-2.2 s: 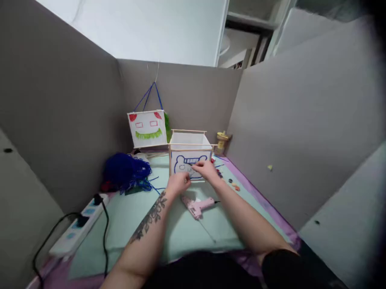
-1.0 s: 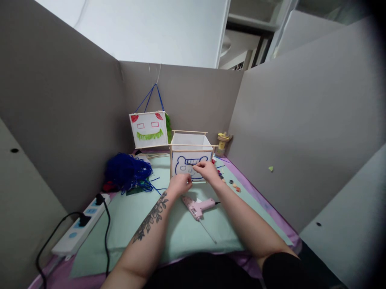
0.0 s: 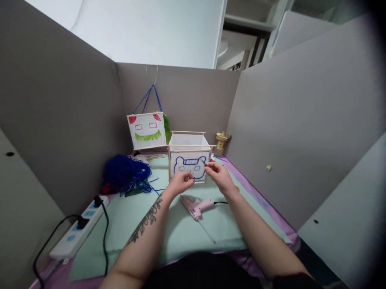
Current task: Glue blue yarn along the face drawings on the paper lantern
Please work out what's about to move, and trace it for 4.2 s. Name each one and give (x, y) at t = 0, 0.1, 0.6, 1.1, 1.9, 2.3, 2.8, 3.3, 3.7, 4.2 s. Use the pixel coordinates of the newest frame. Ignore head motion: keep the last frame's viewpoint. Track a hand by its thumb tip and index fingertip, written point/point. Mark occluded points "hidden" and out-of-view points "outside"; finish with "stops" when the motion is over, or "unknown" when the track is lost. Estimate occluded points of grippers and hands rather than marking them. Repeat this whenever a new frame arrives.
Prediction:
black thread snips: (207, 165) (215, 173) (255, 200) (282, 238) (198, 176) (168, 177) (189, 184) (202, 184) (193, 195) (196, 190)
long blue yarn strand: (157, 192) (157, 192) (157, 192) (163, 194) (161, 190) (147, 182) (165, 204) stops
left hand: (193, 181)/(192, 182) (197, 181)/(196, 183) (186, 176)/(185, 176) (155, 188)/(156, 188) (160, 178)/(158, 178) (149, 174)/(148, 174) (175, 185)/(177, 180) (180, 186)/(178, 191) (180, 188)/(178, 193) (171, 186)/(170, 190)
right hand: (203, 168)/(203, 166) (204, 177)/(205, 172) (244, 197)/(242, 199) (273, 242)/(280, 247) (192, 184)/(189, 183) (162, 191)/(167, 186) (187, 192)/(188, 192) (202, 186)/(199, 188) (192, 197)/(192, 193) (195, 192)/(195, 191)

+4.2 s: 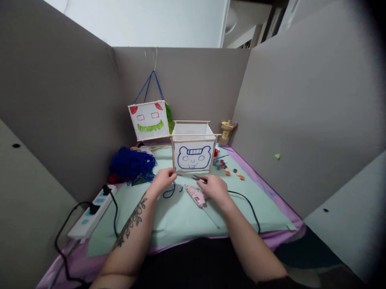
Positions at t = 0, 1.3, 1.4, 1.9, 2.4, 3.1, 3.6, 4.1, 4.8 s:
black thread snips: (200, 179) (194, 177) (194, 177) (195, 178) (202, 164) (199, 155) (200, 156) (200, 154) (198, 153)
short blue yarn piece: hidden (188, 170) (188, 170) (189, 170) (195, 161) (193, 153) stops
left hand: (174, 176)/(174, 179) (185, 174)/(186, 176) (185, 174)/(186, 176) (185, 175)/(186, 177) (183, 175)/(181, 171) stops
right hand: (199, 181)/(199, 180) (194, 180)/(193, 183) (194, 180)/(193, 183) (194, 180)/(193, 183) (201, 167)/(201, 170) (199, 158)/(199, 158) (199, 158)/(200, 158) (199, 156)/(200, 157) (198, 155)/(199, 156)

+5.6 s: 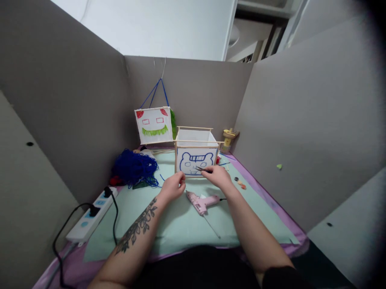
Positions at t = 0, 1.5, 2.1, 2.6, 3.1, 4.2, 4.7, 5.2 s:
black thread snips: (203, 169) (216, 167) (211, 168) (210, 169) (210, 170) (210, 169) (205, 164) (204, 163)
left hand: (182, 183)/(185, 182) (197, 164)/(196, 165) (195, 168)/(196, 160) (196, 169)/(197, 161) (195, 169)/(196, 160) (194, 167)/(196, 159) (195, 167)/(196, 165) (196, 165)/(197, 162)
right hand: (203, 172)/(203, 171) (215, 169)/(214, 168) (210, 171)/(209, 169) (210, 172)/(209, 169) (210, 173)/(209, 170) (210, 173)/(209, 170) (206, 164)/(204, 168) (204, 163)/(204, 167)

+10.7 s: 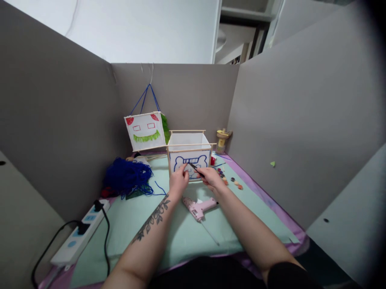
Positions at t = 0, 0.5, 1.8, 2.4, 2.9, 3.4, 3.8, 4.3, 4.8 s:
left hand: (187, 171)/(187, 164) (187, 171)/(187, 163) (178, 170)/(180, 167) stops
right hand: (197, 169)/(194, 172) (196, 168)/(195, 171) (195, 169)/(194, 171) (195, 168)/(194, 171) (195, 166)/(193, 170) (198, 174)/(199, 178) (195, 168)/(193, 173) (199, 171)/(196, 175) (195, 167)/(193, 171)

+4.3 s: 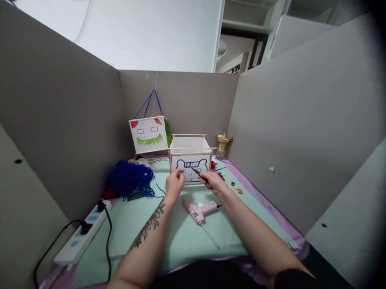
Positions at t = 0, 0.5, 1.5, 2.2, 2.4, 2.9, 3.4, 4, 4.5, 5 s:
black thread snips: (200, 174) (197, 172) (207, 180) (213, 186) (214, 186) (215, 184) (214, 186) (215, 184) (200, 177) (199, 176)
left hand: (182, 174)/(184, 172) (182, 174)/(184, 172) (184, 175)/(186, 174) (169, 173)/(165, 168) (169, 181)/(167, 176) (173, 186)/(171, 188) (184, 178)/(184, 178) (188, 167)/(188, 166) (187, 168)/(186, 168) (187, 170)/(187, 170)
right hand: (200, 175)/(198, 178) (196, 170)/(194, 174) (208, 181)/(206, 186) (214, 189)/(211, 186) (214, 189)/(211, 186) (217, 188)/(215, 185) (214, 189)/(212, 186) (214, 187)/(212, 185) (198, 175)/(195, 178) (198, 173)/(195, 176)

